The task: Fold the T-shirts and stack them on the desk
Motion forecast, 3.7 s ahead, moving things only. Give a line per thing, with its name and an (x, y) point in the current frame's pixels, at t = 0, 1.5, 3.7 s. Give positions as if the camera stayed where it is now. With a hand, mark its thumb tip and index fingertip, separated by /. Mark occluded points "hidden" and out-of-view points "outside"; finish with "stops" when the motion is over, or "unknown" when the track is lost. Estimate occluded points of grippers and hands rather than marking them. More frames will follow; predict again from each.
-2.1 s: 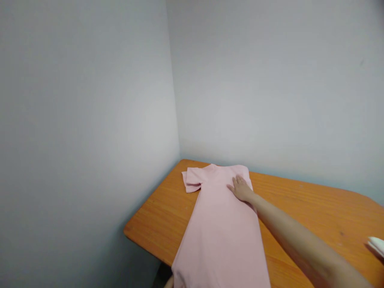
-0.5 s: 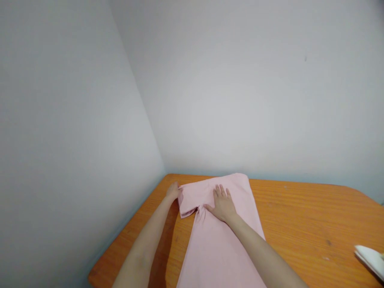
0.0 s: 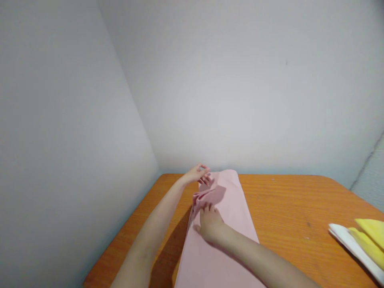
pink T-shirt: (218, 228) (228, 276) (227, 269)
left hand: (204, 170)/(202, 170) outside (198, 226)/(195, 217)
right hand: (195, 226)/(201, 208) outside (257, 263)/(269, 261)

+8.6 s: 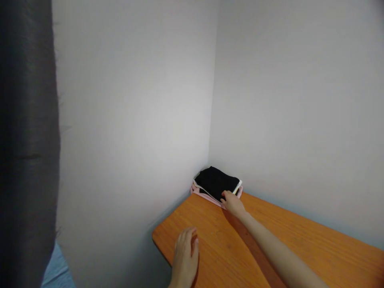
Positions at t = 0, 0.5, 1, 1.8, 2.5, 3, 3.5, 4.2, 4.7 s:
black T-shirt with white logo: (216, 181) (224, 187) (242, 202) outside outside hidden hidden outside outside
white T-shirt: (236, 189) (216, 183) stops
yellow T-shirt: (264, 178) (232, 197) stops
black T-shirt: (262, 182) (234, 199) stops
left hand: (194, 242)/(195, 231) (195, 244)/(193, 233) (211, 244)/(192, 218) outside/(300, 287) outside unknown

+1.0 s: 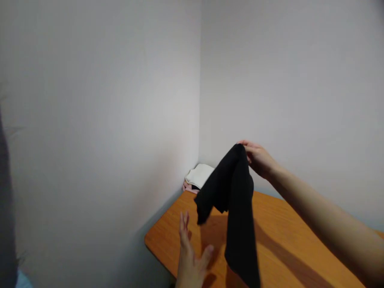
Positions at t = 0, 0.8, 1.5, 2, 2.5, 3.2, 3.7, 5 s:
black T-shirt with white logo: (234, 196) outside outside hidden outside outside outside outside
left hand: (206, 240)/(185, 216) outside/(290, 270) outside unknown
right hand: (237, 152)/(238, 154) outside unknown

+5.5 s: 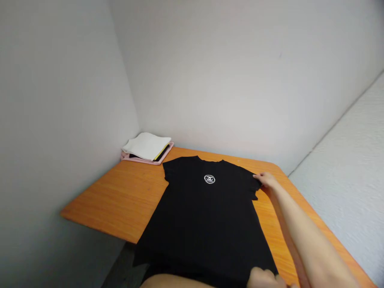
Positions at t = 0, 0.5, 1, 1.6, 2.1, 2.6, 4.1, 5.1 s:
black T-shirt with white logo: (207, 218) (207, 214) (185, 217) (183, 224) (195, 222) (197, 206) (197, 209) (194, 221)
right hand: (252, 176)/(258, 181) (236, 154)/(238, 156) (176, 154)/(178, 156) (172, 157)/(173, 158) (191, 180)/(201, 170) (181, 182)/(192, 170) (187, 168)/(186, 170) (202, 186)/(203, 171)

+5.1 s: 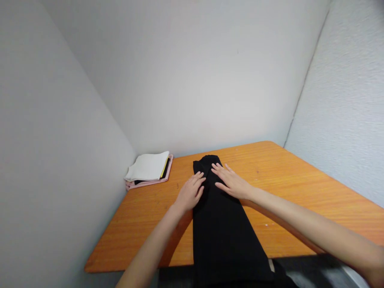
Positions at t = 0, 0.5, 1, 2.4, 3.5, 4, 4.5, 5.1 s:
black T-shirt with white logo: (221, 220) (221, 220) (222, 220) (280, 199) (329, 193) stops
white T-shirt: (148, 166) (148, 166) (148, 166) (148, 166) (148, 165) (142, 157) (209, 226) (184, 243)
left hand: (204, 188)/(208, 180) (194, 259)/(216, 250) (197, 250)/(198, 237) (309, 232)/(296, 209) (160, 176)/(157, 172) (148, 154)/(150, 155) (200, 255)/(201, 263) (203, 228)/(202, 235)
right hand: (216, 184)/(211, 170) (269, 249)/(241, 235) (272, 249)/(268, 259) (317, 195)/(326, 198) unknown

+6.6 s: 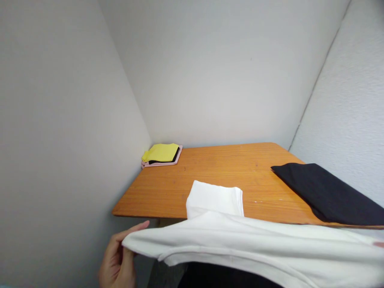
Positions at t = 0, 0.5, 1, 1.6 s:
white T-shirt: (234, 238) (228, 216) (223, 198) (218, 194)

